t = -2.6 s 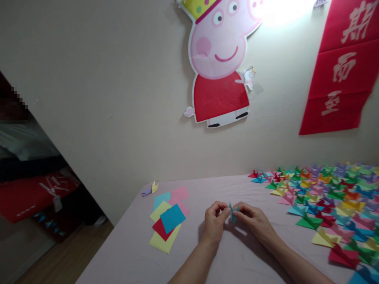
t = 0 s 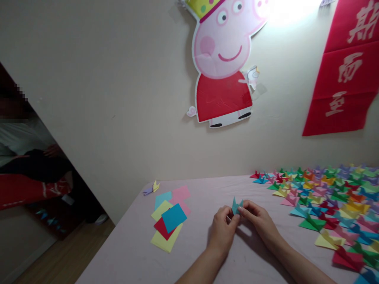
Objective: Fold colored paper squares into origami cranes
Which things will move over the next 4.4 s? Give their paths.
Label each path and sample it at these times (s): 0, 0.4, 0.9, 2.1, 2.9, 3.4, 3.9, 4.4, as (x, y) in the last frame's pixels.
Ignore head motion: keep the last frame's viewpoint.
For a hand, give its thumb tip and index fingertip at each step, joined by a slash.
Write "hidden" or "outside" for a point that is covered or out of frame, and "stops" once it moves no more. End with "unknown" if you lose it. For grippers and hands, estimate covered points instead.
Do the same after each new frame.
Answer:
left hand: (238, 216)/(235, 223) (237, 217)/(235, 223) (239, 221)/(237, 226) (235, 217)/(236, 216) (231, 212)/(232, 212) (232, 210)/(231, 215) (231, 210)/(231, 216) (233, 207)/(232, 214)
right hand: (237, 208)/(243, 215) (237, 208)/(239, 211) (240, 205)/(242, 209) (238, 207)/(241, 210) (236, 209)/(236, 212) (235, 212)/(235, 217) (236, 211)/(235, 214) (236, 210)/(234, 212)

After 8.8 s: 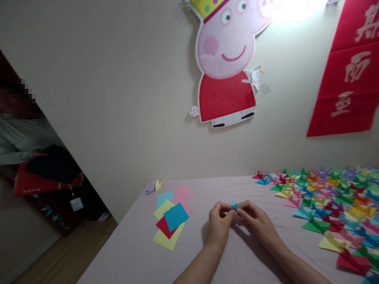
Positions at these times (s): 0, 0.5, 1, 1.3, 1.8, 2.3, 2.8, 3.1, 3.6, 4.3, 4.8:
light blue origami crane: (234, 207) (235, 208) (235, 209) (235, 212) (236, 212) (238, 214) (236, 210) (237, 210) (235, 208) (236, 210) (236, 214)
left hand: (234, 211)/(232, 212) (235, 213)/(226, 208) (234, 215)/(231, 208) (237, 218)/(234, 208) (239, 218)/(237, 224) (240, 219)/(241, 223) (237, 212)/(240, 219) (237, 211)/(238, 219) (238, 217)/(237, 220) (236, 218)/(238, 219) (236, 214)/(238, 218)

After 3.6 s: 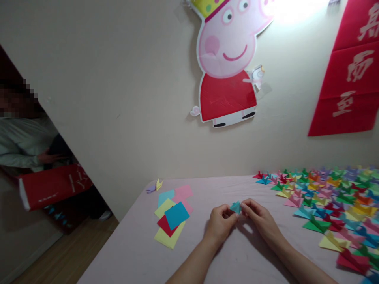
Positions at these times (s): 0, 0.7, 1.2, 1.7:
light blue origami crane: (236, 207) (236, 209) (237, 213) (267, 178)
right hand: (241, 204)/(243, 212) (240, 207)/(238, 209) (241, 210)/(242, 215) (269, 181)/(271, 186)

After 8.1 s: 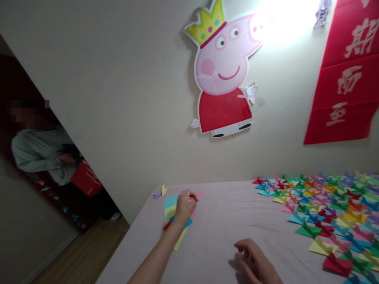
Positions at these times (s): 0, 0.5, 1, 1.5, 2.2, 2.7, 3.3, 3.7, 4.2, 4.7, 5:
pink paper square: (196, 197) (245, 255) (242, 251) (242, 250) (241, 250) (242, 251) (242, 249) (243, 253) (241, 252) (251, 265) (251, 263)
left hand: (196, 200)/(197, 200) (239, 277)/(242, 265) (239, 276)/(241, 257) (237, 272)/(241, 258) outside/(247, 258) outside/(250, 259) outside/(252, 260) outside/(233, 260) outside/(226, 247) outside/(244, 265) outside/(245, 267)

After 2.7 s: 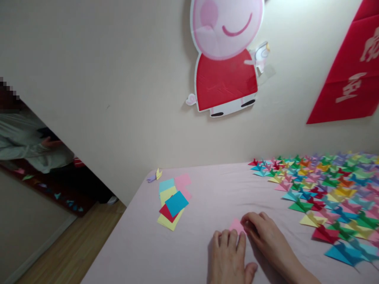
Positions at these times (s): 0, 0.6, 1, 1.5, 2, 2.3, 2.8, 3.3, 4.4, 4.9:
pink paper square: (237, 227) (237, 226) (238, 229) (236, 229) (245, 239) (245, 237) (241, 231) (242, 230) (245, 232) (246, 235)
left hand: (259, 266)/(244, 233) (259, 266)/(246, 234) (246, 264)/(228, 236) (237, 261)/(222, 225) (247, 279)/(239, 239) (257, 283)/(239, 240) (249, 261)/(241, 234) (251, 262)/(245, 236) (246, 263)/(233, 240) (237, 239)/(247, 240)
right hand: (248, 226)/(244, 227) (249, 226)/(248, 228) (253, 231)/(248, 226) (248, 234)/(241, 227) (251, 233)/(247, 239) (255, 243)/(255, 249) (250, 227)/(250, 232) (249, 225)/(249, 231) (257, 228)/(250, 226) (260, 245)/(252, 243)

